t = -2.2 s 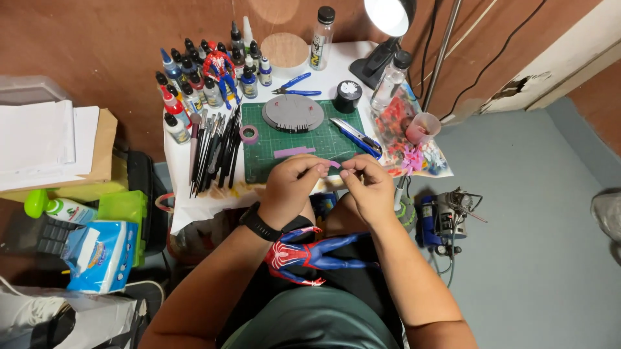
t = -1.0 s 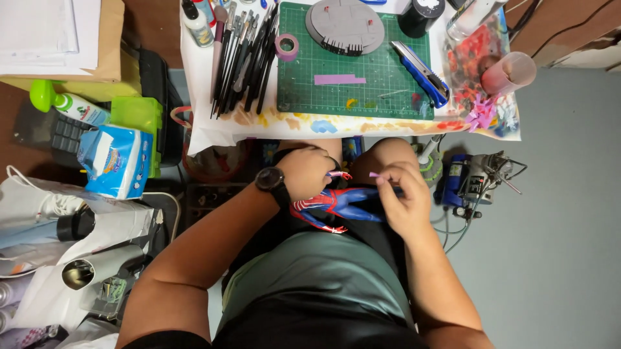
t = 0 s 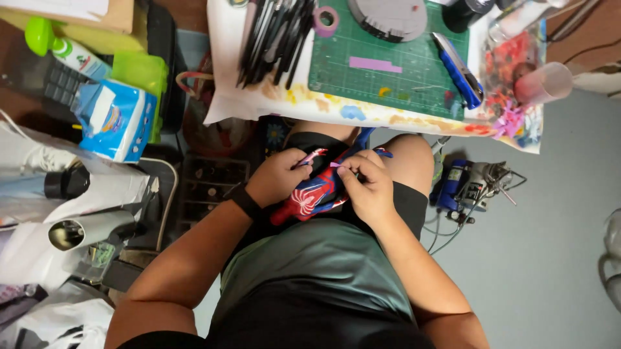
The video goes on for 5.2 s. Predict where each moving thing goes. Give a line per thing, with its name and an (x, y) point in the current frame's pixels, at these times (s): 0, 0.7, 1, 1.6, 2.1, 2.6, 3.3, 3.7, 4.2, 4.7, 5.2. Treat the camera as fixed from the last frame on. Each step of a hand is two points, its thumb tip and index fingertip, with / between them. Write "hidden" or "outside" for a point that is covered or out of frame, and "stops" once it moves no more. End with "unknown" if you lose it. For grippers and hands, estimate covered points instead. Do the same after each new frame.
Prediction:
red and blue Spider-Man figure: (330, 184) (315, 188) (315, 187) (315, 189) (319, 189) (379, 202) (429, 251) stops
small purple masking tape piece: (336, 165) (310, 169) (308, 170) (306, 173) (313, 175) (366, 185) (400, 235) (395, 236) (392, 233) stops
left hand: (310, 170)/(311, 161) (303, 171)/(308, 158) (305, 177)/(303, 161) (306, 179)/(312, 161) (314, 178)/(321, 161) (364, 186)/(378, 164) (394, 238)/(408, 208) (394, 242)/(408, 213) (392, 234)/(411, 215) stops
right hand: (341, 167)/(343, 169) (316, 167)/(322, 172) (314, 169)/(319, 173) (314, 173)/(318, 176) (322, 175)/(324, 176) (377, 188)/(380, 190) (416, 239)/(417, 240) (414, 241)/(414, 240) (409, 238)/(411, 237) stops

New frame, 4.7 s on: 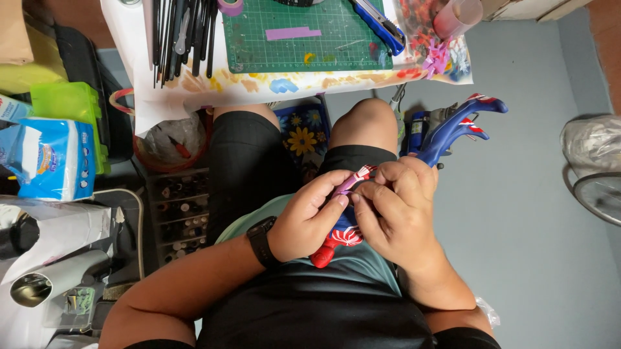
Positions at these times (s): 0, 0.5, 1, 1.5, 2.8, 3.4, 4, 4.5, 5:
left hand: (345, 193)/(356, 172) (345, 191)/(358, 173) (344, 190)/(357, 176) (344, 188)/(357, 176) (345, 187)/(360, 177) (337, 182)/(351, 170) (340, 189)/(356, 174) (348, 188)/(343, 184) (350, 182)/(339, 191)
right hand: (357, 193)/(361, 191) (357, 192)/(360, 191) (357, 192)/(360, 190) (354, 192)/(358, 191) (359, 185)/(363, 189) (381, 179)/(366, 173) (388, 179)/(373, 174) (383, 180)/(373, 175) (379, 179)/(373, 174)

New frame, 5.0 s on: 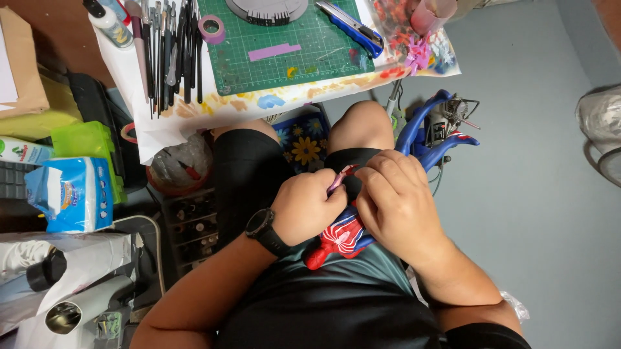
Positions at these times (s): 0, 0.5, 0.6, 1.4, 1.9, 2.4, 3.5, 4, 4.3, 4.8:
red and blue Spider-Man figure: (369, 205) (370, 207) (370, 207) (367, 208) (369, 209) (368, 209) (372, 209) (380, 194) stops
small purple masking tape piece: (332, 188) (334, 190) (334, 190) (335, 190) (335, 189) (335, 186) (335, 193) (343, 194) (348, 187) (348, 187)
left hand: (342, 186)/(333, 195) (336, 186)/(342, 194) (335, 186)/(342, 194) (338, 184)/(324, 193) (338, 187)/(335, 195) (335, 191)/(331, 195) (334, 201)/(338, 204) (346, 203)/(350, 199) (351, 197)/(353, 195) (351, 195)/(355, 196)
right hand: (365, 180)/(359, 175) (368, 181)/(361, 177) (367, 181)/(362, 176) (363, 182)/(359, 177) (365, 183)/(361, 177) (362, 183)/(359, 177) (371, 182)/(366, 176) (387, 191)/(397, 187) (374, 182)/(398, 167) (373, 177)/(381, 157)

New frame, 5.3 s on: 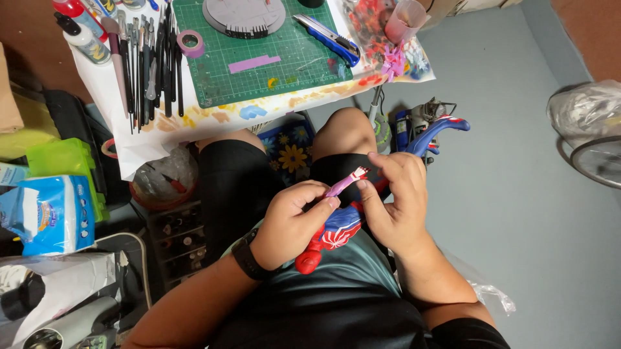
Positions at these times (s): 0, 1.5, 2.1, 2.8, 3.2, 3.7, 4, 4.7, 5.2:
red and blue Spider-Man figure: (364, 204) (361, 201) (362, 200) (344, 174) (346, 176) (339, 173) (338, 175) (345, 176) (312, 172)
small purple masking tape piece: (332, 192) (328, 179) (330, 181) hidden hidden hidden hidden hidden hidden
left hand: (334, 200)/(338, 201) (328, 186)/(334, 189) (331, 188)/(337, 189) (338, 201)/(339, 192) (348, 212)/(343, 198) (341, 213)/(334, 197) (340, 211)/(334, 196) (342, 232)/(339, 211) (284, 174)/(283, 155)
right hand: (360, 179)/(371, 154) (369, 169)/(372, 145) (345, 173)/(372, 142) (393, 194)/(405, 176) (414, 210)/(411, 197) (403, 218)/(395, 205) (403, 217)/(395, 206) (409, 173)/(401, 166) (370, 158)/(363, 151)

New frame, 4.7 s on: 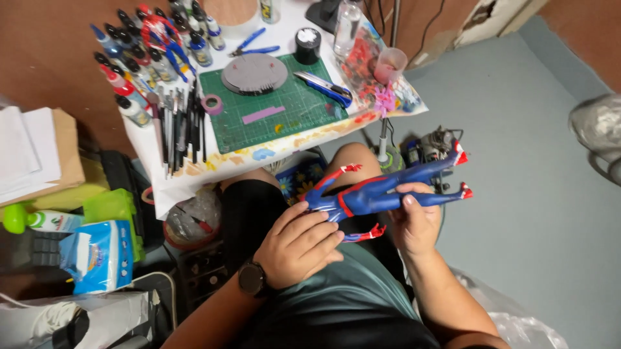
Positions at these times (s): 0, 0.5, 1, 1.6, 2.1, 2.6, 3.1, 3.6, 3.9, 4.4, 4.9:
red and blue Spider-Man figure: (347, 204) (319, 203) (303, 217) stops
narrow purple masking tape strip: (274, 111) (274, 111) (274, 111) (274, 111) (274, 111) (274, 111) (274, 111) (274, 111) (274, 111) (283, 112) (310, 129)
left hand: (345, 253)/(340, 234) (294, 206)/(292, 189) (279, 208)/(279, 201) (259, 205)/(263, 200) (233, 236)/(238, 230) (232, 238)/(237, 231) (232, 239)/(239, 233) (235, 235)/(241, 229) (235, 237)/(240, 230) (254, 237)/(251, 221) (283, 225)/(278, 195)
right hand: (408, 197)/(400, 191) (371, 186)/(364, 181) (355, 213)/(344, 224) (298, 111)/(295, 109) (294, 108)/(294, 109) (294, 109)/(295, 106) (294, 102)/(295, 106) (296, 103)/(298, 106) (296, 99)/(296, 103) (294, 103)/(301, 106) (318, 127)/(320, 136)

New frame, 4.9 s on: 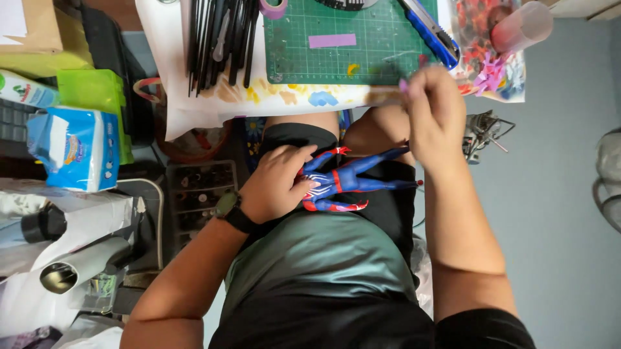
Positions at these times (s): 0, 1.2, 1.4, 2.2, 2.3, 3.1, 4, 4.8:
red and blue Spider-Man figure: (339, 181) (381, 196) (405, 203) (423, 208) (425, 209) (413, 209) (383, 189) (380, 188)
narrow purple masking tape strip: (404, 86) (473, 246) (538, 263) (608, 224) (601, 213) (550, 188) (534, 215) (440, 261)
left hand: (310, 186)/(315, 148) (360, 211)/(369, 164) (374, 228)/(381, 168) (403, 248)/(407, 183) (404, 245)/(410, 188) (399, 212)/(404, 185) (386, 204)/(388, 179) (385, 208)/(384, 175)
right hand: (412, 87)/(408, 100) (482, 254)/(482, 243) (554, 281)/(546, 259) outside/(615, 218) outside/(605, 208) (595, 201)/(553, 187) (551, 235)/(538, 211) (440, 283)/(447, 262)

